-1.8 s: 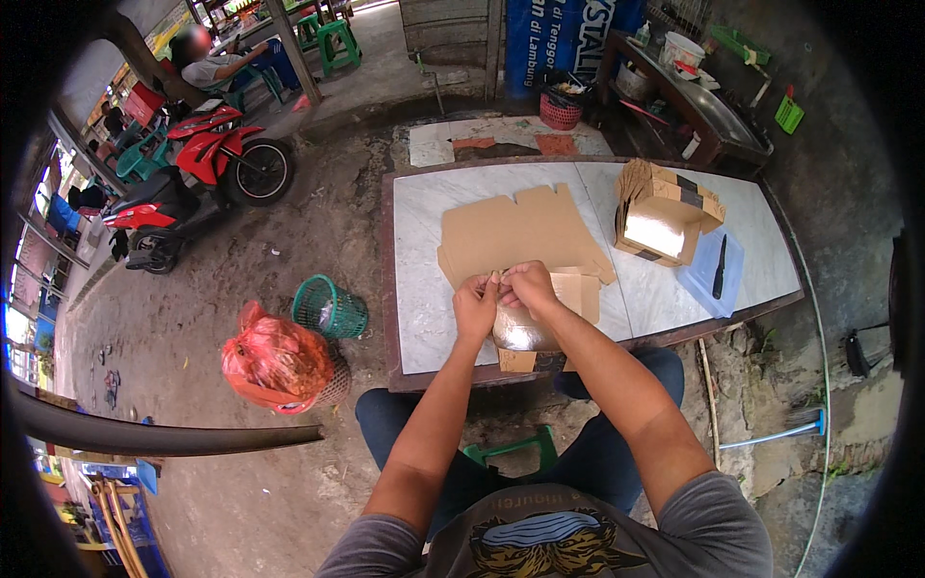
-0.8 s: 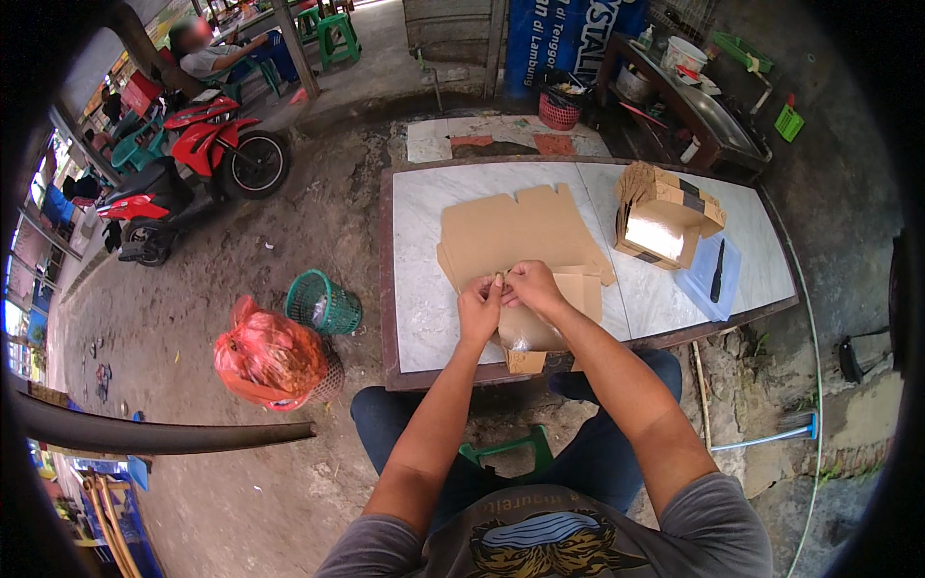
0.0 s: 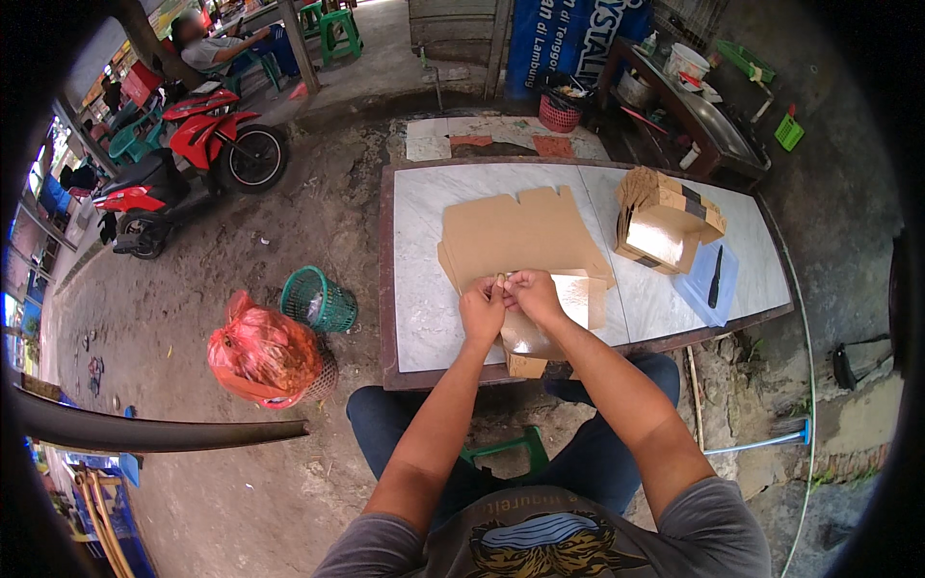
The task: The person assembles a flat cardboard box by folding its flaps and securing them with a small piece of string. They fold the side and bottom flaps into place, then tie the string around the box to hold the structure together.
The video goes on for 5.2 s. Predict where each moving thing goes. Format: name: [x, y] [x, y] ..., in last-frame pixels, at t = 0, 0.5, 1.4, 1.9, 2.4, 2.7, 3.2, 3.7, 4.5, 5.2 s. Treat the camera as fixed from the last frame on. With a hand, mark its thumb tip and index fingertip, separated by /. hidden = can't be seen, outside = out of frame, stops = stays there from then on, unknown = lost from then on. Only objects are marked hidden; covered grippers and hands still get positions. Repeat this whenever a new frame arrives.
left hand: [500, 280]/[498, 285] [500, 277]/[502, 284] [503, 277]/[506, 288] [504, 279]/[502, 285] [514, 278]/[501, 265] [504, 287]/[505, 271] [500, 300]/[499, 284] [503, 299]/[499, 292] [502, 291]/[507, 279] [483, 333]/[489, 301]
right hand: [507, 283]/[504, 286] [509, 284]/[508, 289] [511, 280]/[508, 286] [511, 279]/[510, 285] [511, 282]/[510, 287] [505, 287]/[507, 288] [506, 286]/[502, 291] [504, 287]/[503, 289] [502, 290]/[497, 292] [492, 301]/[489, 308]

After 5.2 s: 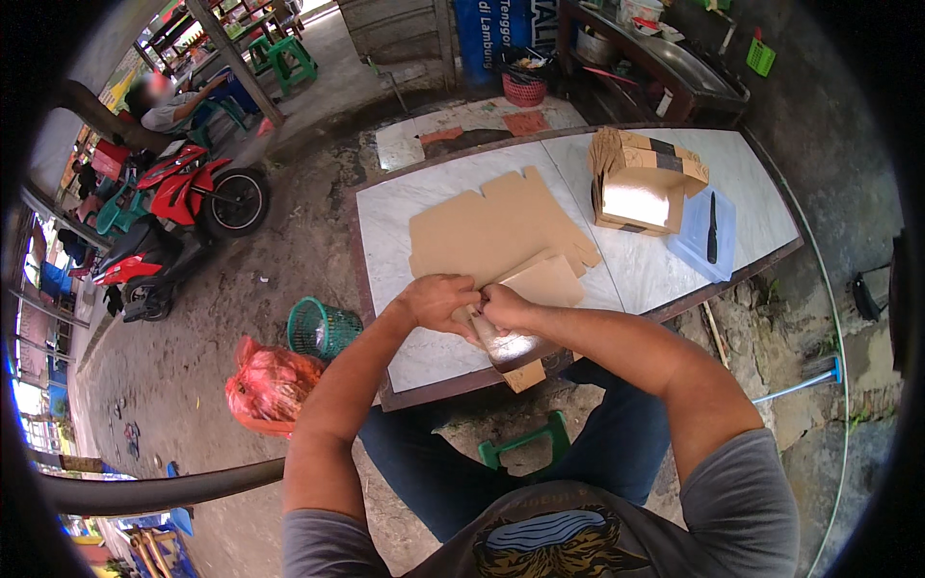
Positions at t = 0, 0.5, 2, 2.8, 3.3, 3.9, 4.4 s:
left hand: [470, 338]/[471, 304] [467, 332]/[463, 304] [458, 320]/[462, 304] [460, 335]/[467, 322] [459, 331]/[456, 319] [467, 317]/[456, 315] [462, 318]/[452, 299]

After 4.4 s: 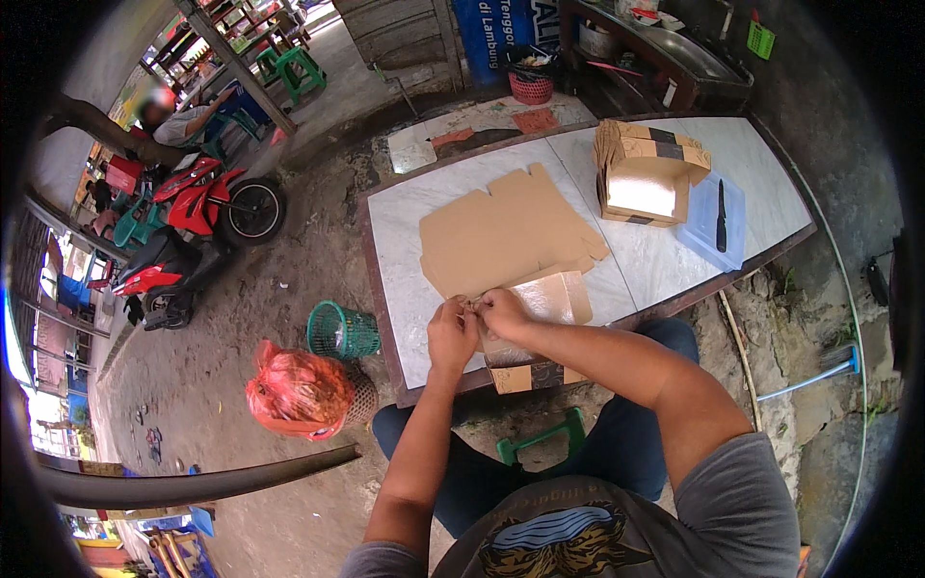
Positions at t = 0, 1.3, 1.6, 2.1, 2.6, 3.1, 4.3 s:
brown cardboard food box with glossy lining: [530, 327] [531, 327] [532, 327] [531, 308] [527, 312] [526, 315] [489, 299]
left hand: [473, 315]/[462, 297] [477, 318]/[468, 308] [476, 315]/[467, 301] [483, 300]/[475, 280] [530, 263]/[540, 251] [545, 256]/[528, 264] [521, 262]/[518, 265]
right hand: [478, 304]/[479, 310] [476, 304]/[483, 307] [478, 308]/[479, 314] [566, 261]/[570, 255] [553, 262]/[553, 262] [556, 258]/[554, 263] [531, 255]/[528, 261]

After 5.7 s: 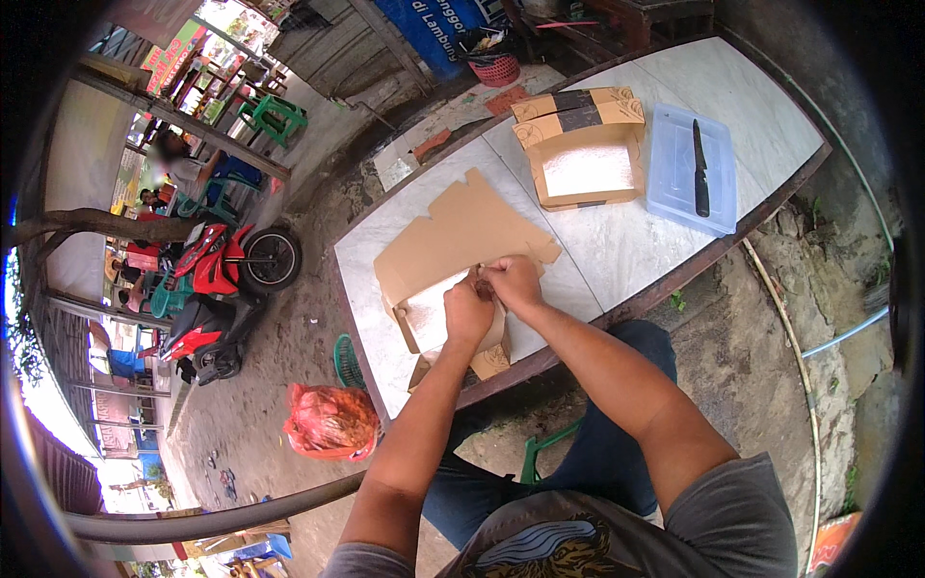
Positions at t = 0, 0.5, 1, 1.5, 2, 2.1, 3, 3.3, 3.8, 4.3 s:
brown cardboard food box with glossy lining: [451, 321] [450, 322] [453, 324] [459, 325] [463, 335] [463, 336] [460, 366] [494, 362] [501, 338] [499, 333]
left hand: [484, 287]/[480, 270] [489, 294]/[475, 265] [483, 284]/[477, 276] [490, 287]/[492, 276] [442, 307]/[425, 285] [443, 312]/[424, 284] [378, 331]/[425, 326] [420, 351]/[474, 329] [457, 308]/[492, 294] [475, 262]/[499, 274]
right hand: [482, 271]/[486, 276] [482, 270]/[488, 274] [482, 273]/[489, 279] [486, 274]/[491, 276] [493, 276]/[517, 276] [491, 279]/[519, 281] [513, 291]/[498, 295] [526, 281]/[503, 283] [535, 268]/[530, 247] [521, 283]/[502, 276]

